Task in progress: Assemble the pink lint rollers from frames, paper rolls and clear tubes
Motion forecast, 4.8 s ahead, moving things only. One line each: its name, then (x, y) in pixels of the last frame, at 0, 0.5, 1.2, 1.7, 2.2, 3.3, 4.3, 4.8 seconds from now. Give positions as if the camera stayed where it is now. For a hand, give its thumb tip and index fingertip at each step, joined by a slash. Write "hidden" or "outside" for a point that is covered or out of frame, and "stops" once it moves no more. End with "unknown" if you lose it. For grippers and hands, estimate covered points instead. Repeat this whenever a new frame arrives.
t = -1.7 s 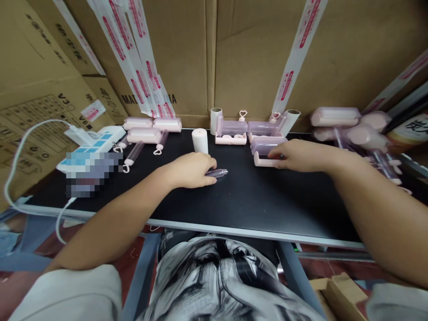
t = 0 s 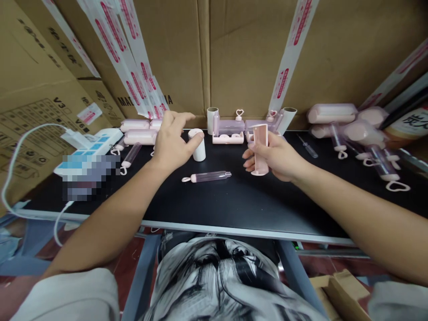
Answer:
pink roller frame: (260, 150) (252, 148) (246, 157) (252, 153) (252, 166) (251, 176) (245, 169) (223, 143)
white paper roll: (197, 145) (206, 145) (228, 156) (231, 151) (234, 161) (236, 169) (232, 161) (209, 142)
left hand: (201, 137)/(197, 121) (206, 133)/(199, 136) (236, 149)/(224, 136) (247, 180)/(230, 122) (239, 186)/(239, 135) (235, 192)/(243, 149) (236, 187)/(236, 133) (215, 143)/(206, 119)
right hand: (244, 147)/(252, 141) (247, 138)/(247, 140) (240, 146)/(233, 142) (244, 147)/(242, 142) (249, 146)/(255, 149) (247, 152)/(255, 156) (249, 154)/(245, 148) (248, 154)/(243, 135)

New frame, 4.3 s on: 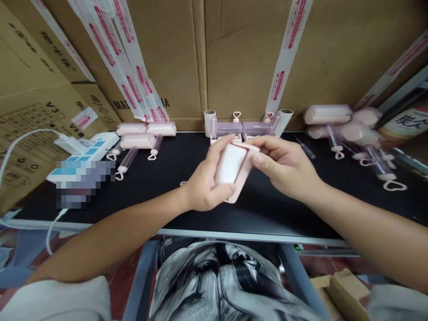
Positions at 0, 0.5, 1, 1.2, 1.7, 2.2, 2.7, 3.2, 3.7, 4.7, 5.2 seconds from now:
pink roller frame: (243, 173) (221, 146) (209, 148) (211, 150) (228, 177) (214, 176) (217, 170) (215, 165) (226, 156) (200, 136) (203, 142)
white paper roll: (230, 166) (207, 146) (198, 146) (200, 147) (225, 163) (225, 171) (228, 164) (227, 162) (239, 153) hidden hidden
clear purple roller cover: hidden hidden (259, 146) (260, 149) (248, 144) (243, 153) (236, 158) (234, 158) (242, 151) (210, 137) (195, 141)
left hand: (235, 191)/(233, 136) (212, 147)/(203, 122) (205, 147)/(202, 130) (206, 151)/(208, 136) (224, 174)/(214, 136) (226, 168)/(214, 138) (226, 160)/(211, 134) (227, 150)/(208, 136) (232, 164)/(216, 124) (205, 129)/(200, 128) (206, 131)/(206, 139)
right hand: (248, 158)/(243, 151) (246, 158)/(241, 138) (260, 151)/(256, 139) (264, 155)/(259, 139) (252, 143)/(243, 134) (244, 156)/(241, 141) (239, 161)/(237, 142) (236, 162)/(236, 141) (246, 148)/(236, 141) (234, 165)/(228, 148) (228, 176)/(228, 172)

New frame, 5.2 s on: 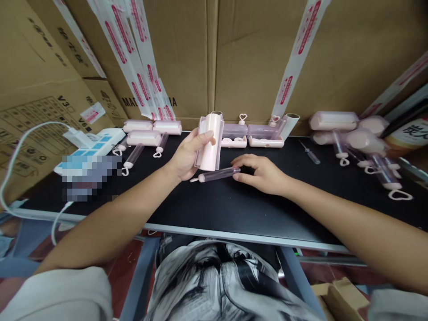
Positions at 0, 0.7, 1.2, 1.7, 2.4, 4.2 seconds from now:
pink roller frame: (211, 141) (224, 156) (222, 155) (225, 161) (227, 167) hidden
clear purple roller cover: (203, 140) (216, 154) (212, 152) (213, 155) (215, 161) hidden
clear tube handle with heart loop: (218, 174) (234, 171) (244, 162) (239, 169) (241, 175) (248, 163)
left hand: (216, 131)/(213, 139) (232, 147)/(223, 144) (226, 147)/(220, 139) (231, 157)/(223, 143) (230, 157)/(221, 144) unknown
right hand: (233, 177)/(233, 172) (236, 158)/(238, 152) (243, 173)/(238, 155) (240, 176)/(230, 168) (239, 180)/(224, 170) (244, 171)/(237, 167)

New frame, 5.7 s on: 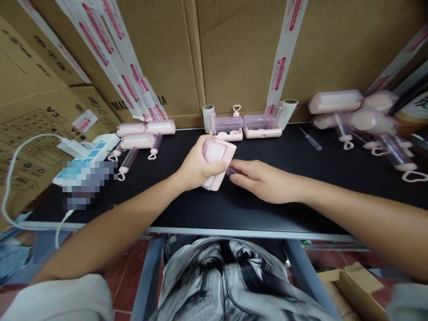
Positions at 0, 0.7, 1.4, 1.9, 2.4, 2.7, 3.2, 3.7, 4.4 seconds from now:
pink roller frame: (223, 167) (214, 164) (254, 130) (300, 166) (343, 201) (377, 201) (363, 176) (350, 163) (341, 160)
white paper roll: (213, 159) (205, 155) hidden hidden hidden hidden hidden hidden hidden
clear purple roller cover: (212, 159) (204, 156) (248, 117) (304, 154) (358, 190) (388, 191) (374, 167) (357, 156) (344, 154)
clear tube handle with heart loop: (233, 172) (228, 170) (270, 141) (299, 147) (325, 153) (340, 156) (333, 143) (330, 137) (327, 133)
left hand: (230, 166)/(217, 143) (224, 158)/(212, 145) (213, 146)/(208, 135) (225, 167)/(223, 154) (226, 169)/(224, 161) (226, 171)/(225, 163) stops
right hand: (229, 179)/(227, 182) (229, 180)/(227, 178) (263, 147)/(269, 149) unknown

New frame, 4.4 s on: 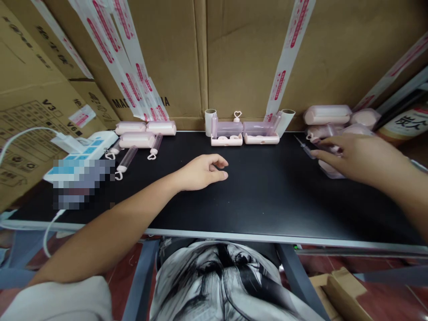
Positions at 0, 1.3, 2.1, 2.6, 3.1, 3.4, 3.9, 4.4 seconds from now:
pink roller frame: (334, 169) hidden (350, 174) stops
clear purple roller cover: (338, 164) hidden (356, 166) stops
clear purple tube: (215, 126) (219, 111) (201, 156) (209, 137) (220, 158) (223, 161) (224, 165) (225, 169)
pink heart loop cap: (237, 116) (237, 116) (236, 119) (234, 109) (239, 146) (243, 156) (245, 162) (246, 167)
left hand: (229, 177)/(227, 169) (216, 146)/(210, 157) (208, 139)/(212, 138) (216, 152)/(213, 148) (221, 170)/(216, 167) (222, 173)/(218, 169) (226, 172)/(218, 172) (227, 175)/(219, 175)
right hand: (313, 153)/(318, 146) (225, 94)/(227, 97) (234, 115)/(238, 114) (233, 113)/(234, 103) (237, 148)/(239, 146) (242, 158)/(242, 156) (242, 168)/(235, 161) (242, 172)/(235, 168)

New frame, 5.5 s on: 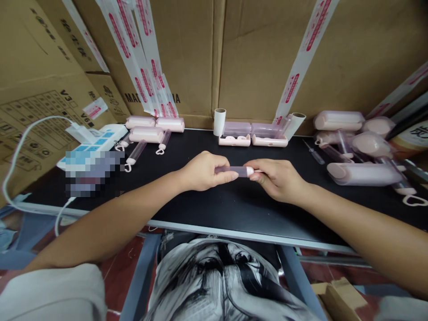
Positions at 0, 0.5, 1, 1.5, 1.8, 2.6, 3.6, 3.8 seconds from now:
clear purple tube: (233, 171) (231, 170) (230, 173) (232, 174) (232, 173) (235, 160) stops
left hand: (238, 177)/(225, 178) (236, 177)/(223, 178) (236, 179)/(227, 178) (235, 182)/(232, 176) (234, 182)/(234, 172) (222, 160)/(221, 156) (219, 118)/(221, 112) (222, 120)/(220, 116)
right hand: (250, 175)/(243, 173) (245, 174)/(239, 174) (237, 182)/(233, 176) (237, 183)/(233, 177) (237, 182)/(233, 176) (242, 168)/(243, 166) (242, 165)/(241, 152) (244, 163)/(242, 151)

